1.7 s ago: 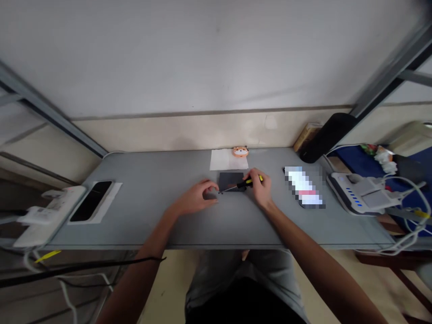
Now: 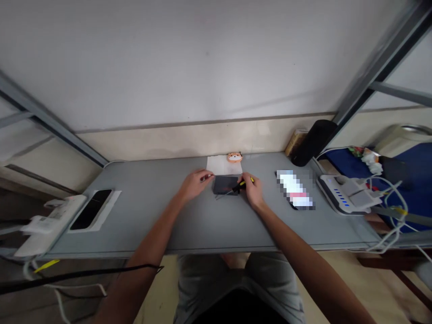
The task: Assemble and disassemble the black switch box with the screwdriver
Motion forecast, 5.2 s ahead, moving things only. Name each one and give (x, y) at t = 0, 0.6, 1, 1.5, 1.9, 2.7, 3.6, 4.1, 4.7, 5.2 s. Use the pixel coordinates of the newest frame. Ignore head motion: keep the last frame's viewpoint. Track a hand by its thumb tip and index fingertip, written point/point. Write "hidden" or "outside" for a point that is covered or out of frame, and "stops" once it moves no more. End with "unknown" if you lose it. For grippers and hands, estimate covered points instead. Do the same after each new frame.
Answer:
black and yellow screwdriver: (239, 186) (250, 177) (252, 177) (246, 181) (247, 184) (253, 182) (256, 178) (258, 177) (245, 189) (230, 187)
black switch box cover with red lettering: (226, 184) (226, 184) (228, 186) (220, 193) (221, 193) (219, 194) (217, 194) (221, 196) (227, 193) (231, 189)
black switch box base tray: (226, 188) (226, 188) (228, 190) (218, 197) (219, 197) (218, 199) (215, 198) (220, 201) (222, 194) (220, 191)
left hand: (213, 176)/(213, 179) (208, 169)/(210, 169) (224, 185)/(225, 179) (221, 180)/(230, 181) (220, 179)/(230, 182) (227, 187)/(232, 188) (213, 167)/(214, 168) (223, 190)/(225, 181) (218, 200)/(218, 186) (222, 201)/(221, 184)
right hand: (242, 171)/(238, 183) (258, 165)/(253, 174) (260, 165)/(255, 174) (251, 168)/(247, 180) (252, 170)/(249, 183) (262, 168)/(257, 179) (264, 166)/(258, 174) (268, 165)/(261, 174) (250, 179)/(247, 192) (235, 184)/(231, 190)

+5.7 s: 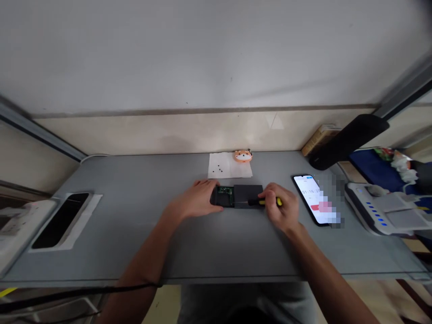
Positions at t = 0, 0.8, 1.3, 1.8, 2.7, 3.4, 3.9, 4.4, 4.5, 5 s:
black and yellow screwdriver: (258, 202) (252, 181) (252, 186) (244, 192) (250, 188) (253, 185) (253, 188) (263, 179) (267, 177) (272, 170)
black switch box cover with red lettering: (248, 195) (258, 196) stops
black switch box base tray: (222, 197) (234, 199) (229, 198) (229, 198) (229, 198) (229, 198) (229, 198) (235, 196) (235, 196) (236, 193)
green circuit board with black ports: (225, 193) (237, 197) (234, 195) (234, 195) (234, 195) (234, 195) (234, 195) (236, 194) stops
left hand: (220, 208)/(218, 195) (236, 209)/(238, 191) (232, 209)/(233, 194) (224, 208)/(223, 192) (228, 206)/(224, 195) (220, 182)/(217, 187) (225, 187)/(222, 191) (235, 208)/(235, 212) (238, 209)/(239, 213) (238, 206)/(237, 208)
right hand: (265, 190)/(259, 202) (248, 168)/(257, 180) (256, 170)/(260, 188) (244, 183)/(252, 199) (255, 172)/(252, 188) (255, 172)/(255, 187) (253, 175)/(256, 191) (271, 164)/(268, 179) (275, 162)/(271, 176) (287, 159)/(278, 165)

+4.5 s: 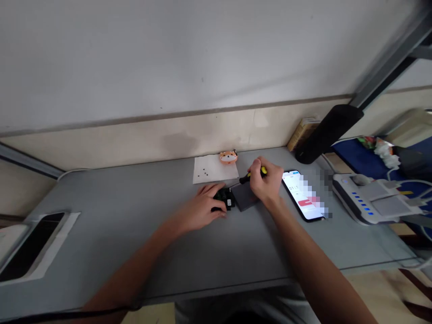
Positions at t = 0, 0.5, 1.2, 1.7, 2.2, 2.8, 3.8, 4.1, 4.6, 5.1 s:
black and yellow screwdriver: (248, 177) (256, 169) (242, 182) (239, 185) (257, 170) (262, 166) (249, 170) (247, 171) stops
black switch box base tray: (220, 200) (221, 196) (218, 199) (218, 199) (218, 199) (217, 197) (207, 192) (207, 192) (207, 189) (207, 196)
green circuit board with black ports: (223, 197) (223, 194) (228, 222) (226, 219) (226, 219) (226, 219) (230, 226) (228, 228) (225, 225) (225, 225)
left hand: (225, 213)/(226, 217) (224, 210)/(224, 212) (229, 241)/(226, 242) (212, 199)/(212, 204) (219, 176)/(218, 178) (210, 189)/(214, 186) (224, 221)/(230, 217) (223, 218)/(231, 216) (219, 206)/(227, 195) (193, 182)/(197, 180)
right hand: (254, 161)/(252, 176) (270, 157)/(261, 164) (246, 165)/(247, 180) (247, 164)/(241, 180) (272, 155)/(262, 166) (277, 151)/(266, 160) (269, 162)/(256, 169) (267, 162)/(254, 170) (261, 161)/(251, 168) (260, 158)/(249, 168)

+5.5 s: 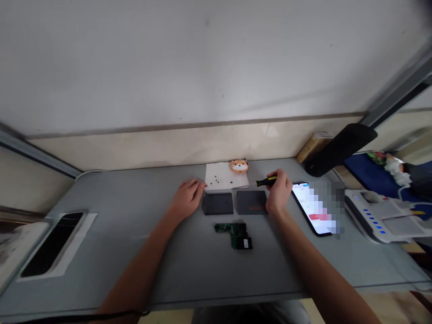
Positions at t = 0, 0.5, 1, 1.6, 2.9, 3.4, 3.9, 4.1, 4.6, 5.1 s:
black and yellow screwdriver: (264, 182) (272, 181) (275, 178) (261, 188) (256, 187) (255, 188) (254, 191) (251, 195) stops
left hand: (202, 185)/(206, 188) (208, 192)/(211, 197) (205, 188)/(210, 193) (206, 190)/(209, 193) (206, 198)/(209, 200) stops
right hand: (279, 170)/(270, 176) (282, 171)/(279, 176) (282, 166)/(283, 173) (271, 172)/(273, 178) (270, 173)/(264, 181) (269, 173)/(262, 183) (269, 176)/(261, 187) (266, 177)/(259, 191) (263, 178)/(256, 192) (264, 180)/(257, 192)

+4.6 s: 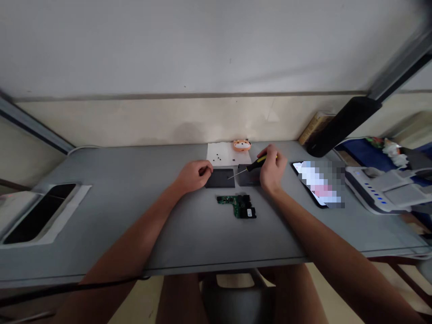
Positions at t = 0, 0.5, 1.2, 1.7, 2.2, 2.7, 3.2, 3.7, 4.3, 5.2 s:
black and yellow screwdriver: (254, 166) (253, 166) (254, 165) (252, 165) (257, 168) (265, 168) (255, 183) (265, 204) (257, 179) (257, 178)
green circuit board with black ports: (239, 205) (239, 205) (239, 205) (239, 205) (239, 205) (239, 205) (239, 205) (237, 206) (227, 173) (226, 176)
left hand: (207, 172)/(209, 176) (207, 171)/(209, 175) (203, 166)/(207, 169) (202, 164)/(206, 166) (205, 165)/(210, 166) (206, 166)/(210, 166) (205, 165)/(210, 165) (201, 167)/(198, 175) (199, 174)/(201, 178) (202, 175)/(204, 177)
right hand: (268, 145)/(260, 160) (269, 147)/(261, 160) (268, 146)/(260, 159) (264, 145)/(258, 158) (262, 141)/(263, 160) (279, 121)/(267, 154) (238, 192)/(244, 190) (244, 222)/(234, 200) (229, 182)/(228, 166) (229, 184)/(227, 174)

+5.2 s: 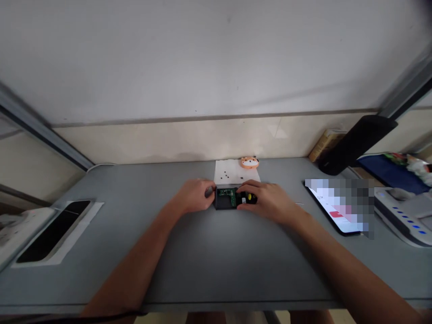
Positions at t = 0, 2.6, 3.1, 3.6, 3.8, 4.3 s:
black and yellow screwdriver: (269, 199) hidden hidden hidden (264, 162) (273, 167)
black switch box cover with red lettering: (264, 196) (264, 196) (264, 196) (264, 196) (264, 196) (271, 191)
left hand: (211, 193)/(212, 195) (207, 183)/(208, 185) (208, 182)/(208, 186) (240, 211)/(242, 184) stops

